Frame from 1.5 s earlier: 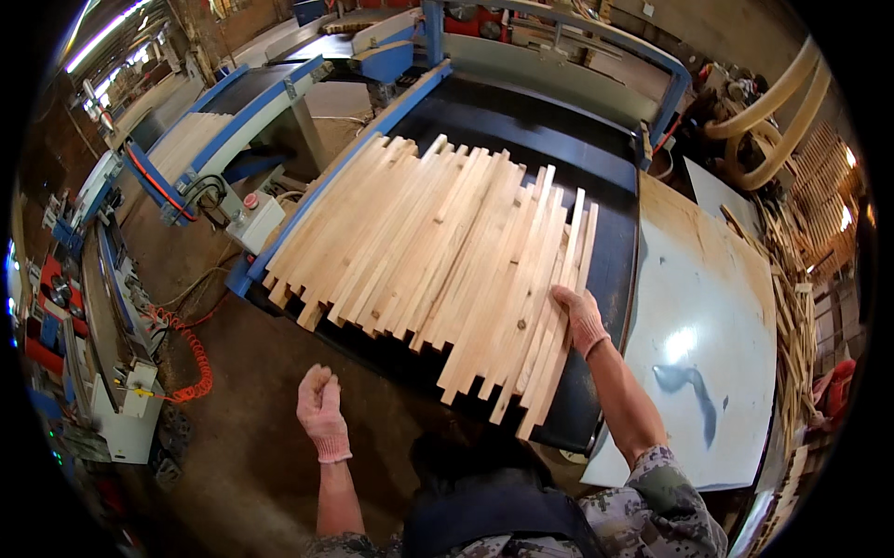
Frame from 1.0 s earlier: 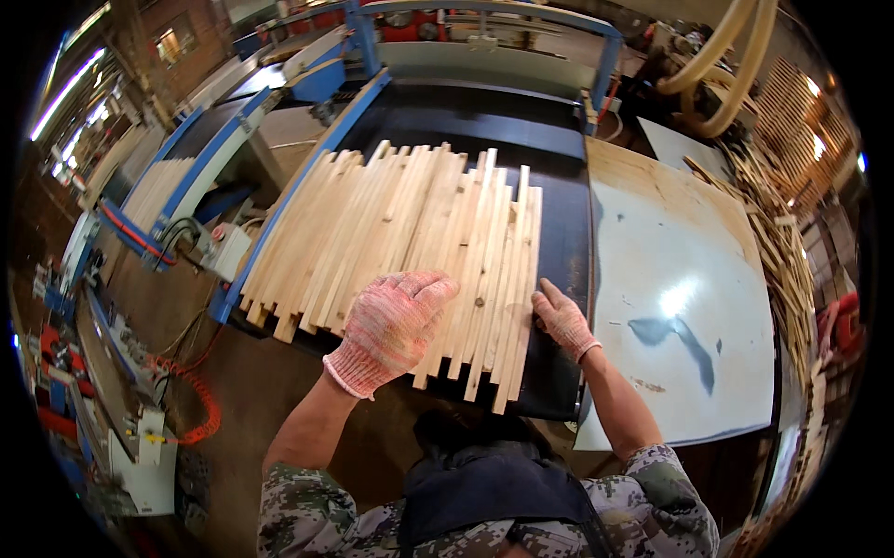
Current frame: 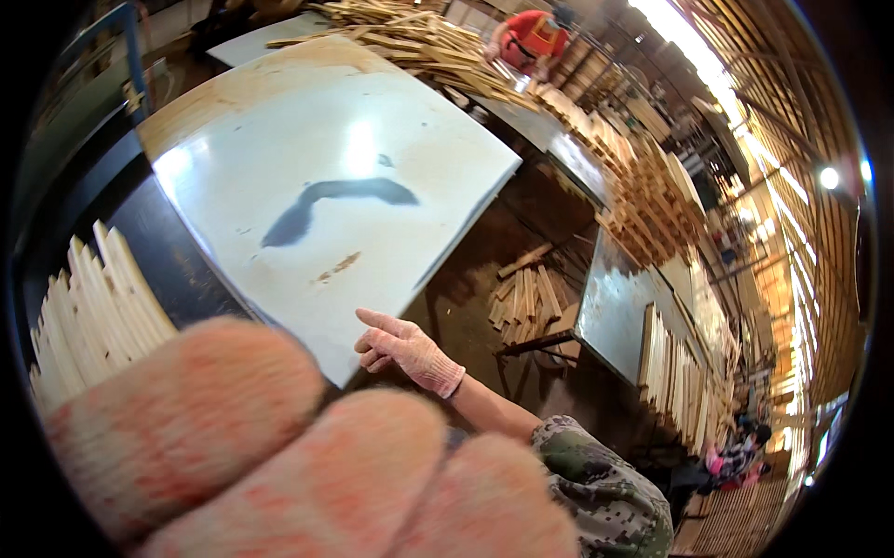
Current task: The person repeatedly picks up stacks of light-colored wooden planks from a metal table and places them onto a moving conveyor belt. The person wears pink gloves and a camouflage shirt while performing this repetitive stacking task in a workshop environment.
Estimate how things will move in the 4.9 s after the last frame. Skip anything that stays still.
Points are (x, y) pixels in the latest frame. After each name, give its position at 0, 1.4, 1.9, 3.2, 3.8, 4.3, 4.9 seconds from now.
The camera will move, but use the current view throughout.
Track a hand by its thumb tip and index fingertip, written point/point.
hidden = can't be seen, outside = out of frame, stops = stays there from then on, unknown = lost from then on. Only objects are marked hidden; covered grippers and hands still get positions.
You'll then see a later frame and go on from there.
left hand: (498, 486)/(582, 450) (564, 221)/(583, 208) (544, 225)/(548, 218) (558, 169)/(552, 168) (548, 149)/(539, 146) (543, 119)/(532, 110) (537, 115)/(532, 111)
right hand: (368, 332)/(359, 312) (536, 342)/(536, 346) (514, 374)/(510, 382) (567, 224)/(566, 227) (569, 160)/(572, 167) (575, 146)/(586, 148) (573, 140)/(586, 145)

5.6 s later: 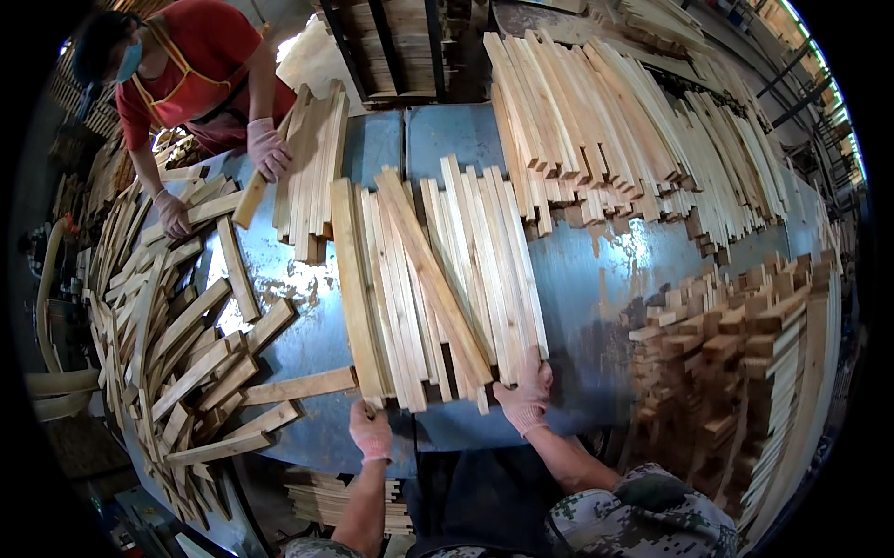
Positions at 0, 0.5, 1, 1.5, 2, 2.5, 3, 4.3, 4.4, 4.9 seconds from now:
batch of pale wooden strips: (440, 286) (455, 381) (459, 389) (459, 389) (459, 389) (459, 389) (459, 389) (460, 390) (464, 398) (462, 441)
long tan wooden plank: (433, 276) (433, 276) (447, 363) (457, 422) (528, 449) (798, 449) hidden hidden hidden hidden
thick tan wooden plank: (353, 290) (353, 290) (365, 353) (437, 423) (507, 451) (788, 448) hidden hidden hidden hidden
left hand: (379, 410)/(371, 402) (403, 484)/(393, 475) (405, 444)/(371, 429) (481, 480)/(471, 465) (528, 516)/(532, 494) (528, 501)/(531, 483) (449, 485)/(448, 471) (389, 417)/(371, 397) (397, 426)/(383, 404) (415, 473)/(400, 448)
right hand: (499, 385)/(537, 345) (517, 466)/(554, 430) (481, 458)/(492, 427) (477, 513)/(480, 488) (542, 543)/(554, 520) (755, 516)/(775, 498) outside (538, 378)/(546, 351) (540, 387)/(542, 365) (558, 414)/(549, 397)

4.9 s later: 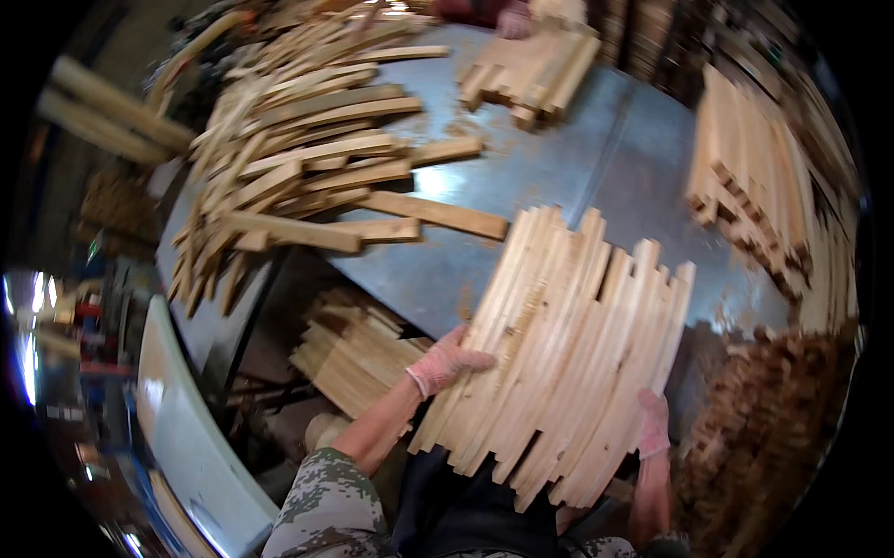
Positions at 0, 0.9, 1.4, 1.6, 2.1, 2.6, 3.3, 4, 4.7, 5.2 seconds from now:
batch of pale wooden strips: (559, 356) (236, 537) outside (223, 553) (182, 526) (170, 530) (164, 537) (163, 532) (158, 548) (158, 548)
left hand: (492, 361)/(487, 334) (261, 540)/(251, 513) (242, 556)/(245, 543) (226, 545)/(228, 535) (194, 517)/(189, 511) (187, 525)/(179, 519) (187, 526)/(179, 515) (191, 530)/(181, 519) outside outside
right hand: (643, 393)/(638, 378) (290, 478)/(292, 441) (242, 499)/(239, 491) (233, 493)/(231, 482) (201, 482)/(203, 471) (180, 493)/(182, 484) (175, 512)/(163, 494) (176, 505)/(164, 490) (200, 540)/(199, 528) (194, 536)/(199, 537)

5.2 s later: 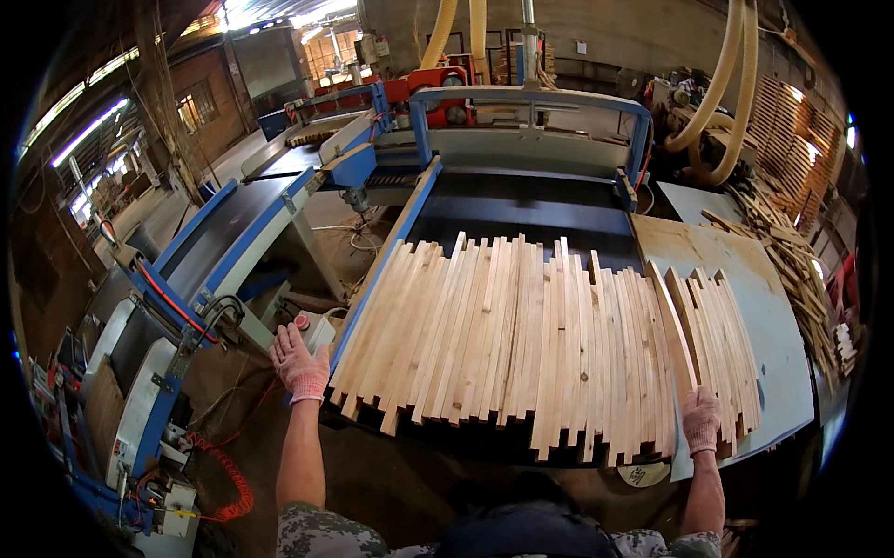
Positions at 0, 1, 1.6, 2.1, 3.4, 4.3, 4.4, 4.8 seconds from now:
single narrow wooden strip: (675, 335) (647, 271) (647, 271) (647, 271) (647, 271) (652, 255) (639, 255) (684, 315)
left hand: (322, 348)/(289, 322) (539, 396)/(550, 384) (655, 530)/(674, 533) (631, 535)/(648, 536) (638, 445)/(648, 424) (650, 301)/(627, 288) (631, 301)/(620, 298) (663, 376)/(658, 366)
right hand: (693, 394)/(696, 401) (692, 454)/(716, 432) (680, 460)/(700, 439) (675, 457)/(693, 436) (718, 475)/(714, 469) (693, 455)/(686, 450) (691, 457)/(686, 449) (727, 438)/(722, 428)

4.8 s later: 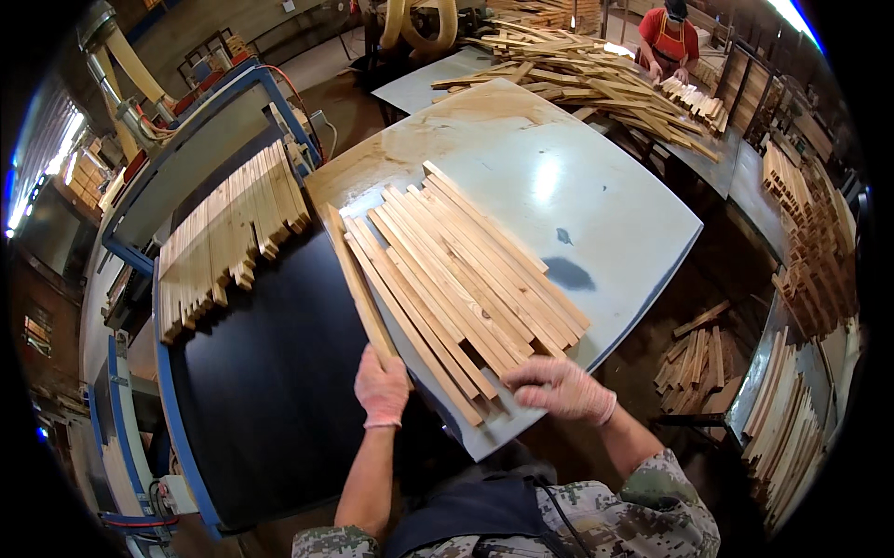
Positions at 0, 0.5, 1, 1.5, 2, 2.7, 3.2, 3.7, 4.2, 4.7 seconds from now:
batch of pale wooden strips: (464, 286) (460, 278) (462, 274) (360, 353) (241, 411) (206, 434) hidden hidden hidden hidden
single narrow wooden strip: (358, 286) (379, 300) (400, 303) (291, 375) (193, 435) (168, 457) hidden hidden hidden hidden
left hand: (393, 355)/(385, 343) (435, 348)/(405, 332) (428, 314)/(389, 306) (314, 375)/(293, 372) (226, 437)/(203, 433) (218, 438)/(202, 422) (444, 507)/(455, 493) (469, 451)/(459, 456) (571, 392)/(562, 400) (707, 388)/(698, 385)
right hand: (518, 396)/(508, 380) (519, 229)/(531, 214) (497, 225)/(521, 228) (394, 327)/(424, 321) (251, 408)/(264, 400) (275, 478)/(276, 468) (500, 505)/(506, 499) (558, 525)/(550, 530) (609, 506)/(602, 511) (692, 473)/(684, 475)

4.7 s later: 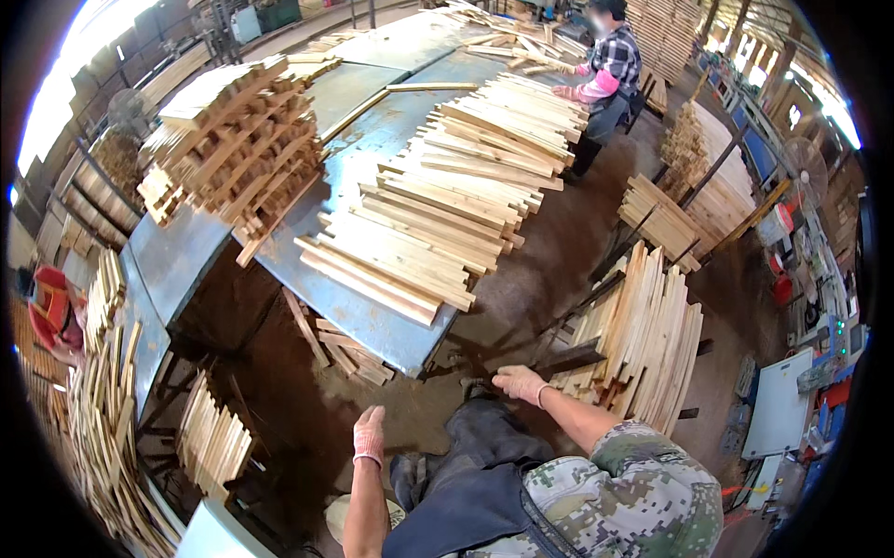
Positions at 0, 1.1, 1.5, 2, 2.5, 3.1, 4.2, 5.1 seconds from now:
bunch of wide tan planks: hidden (493, 154) (493, 162) (491, 170) (491, 170) (486, 169) (495, 155) (478, 178)
left hand: (381, 407)/(378, 405) (489, 184)/(491, 195) (492, 172)/(494, 181) (488, 173)/(484, 184) (483, 169)/(481, 178) (490, 167)/(488, 179) (506, 157)/(499, 168) (460, 187)/(448, 184)
right hand: (495, 380)/(496, 376) (504, 173)/(508, 157) (505, 181)/(504, 172) (550, 174)/(568, 176) (534, 188)/(533, 172) (537, 174)/(540, 148) (530, 131)/(547, 129) (490, 161)/(503, 172)

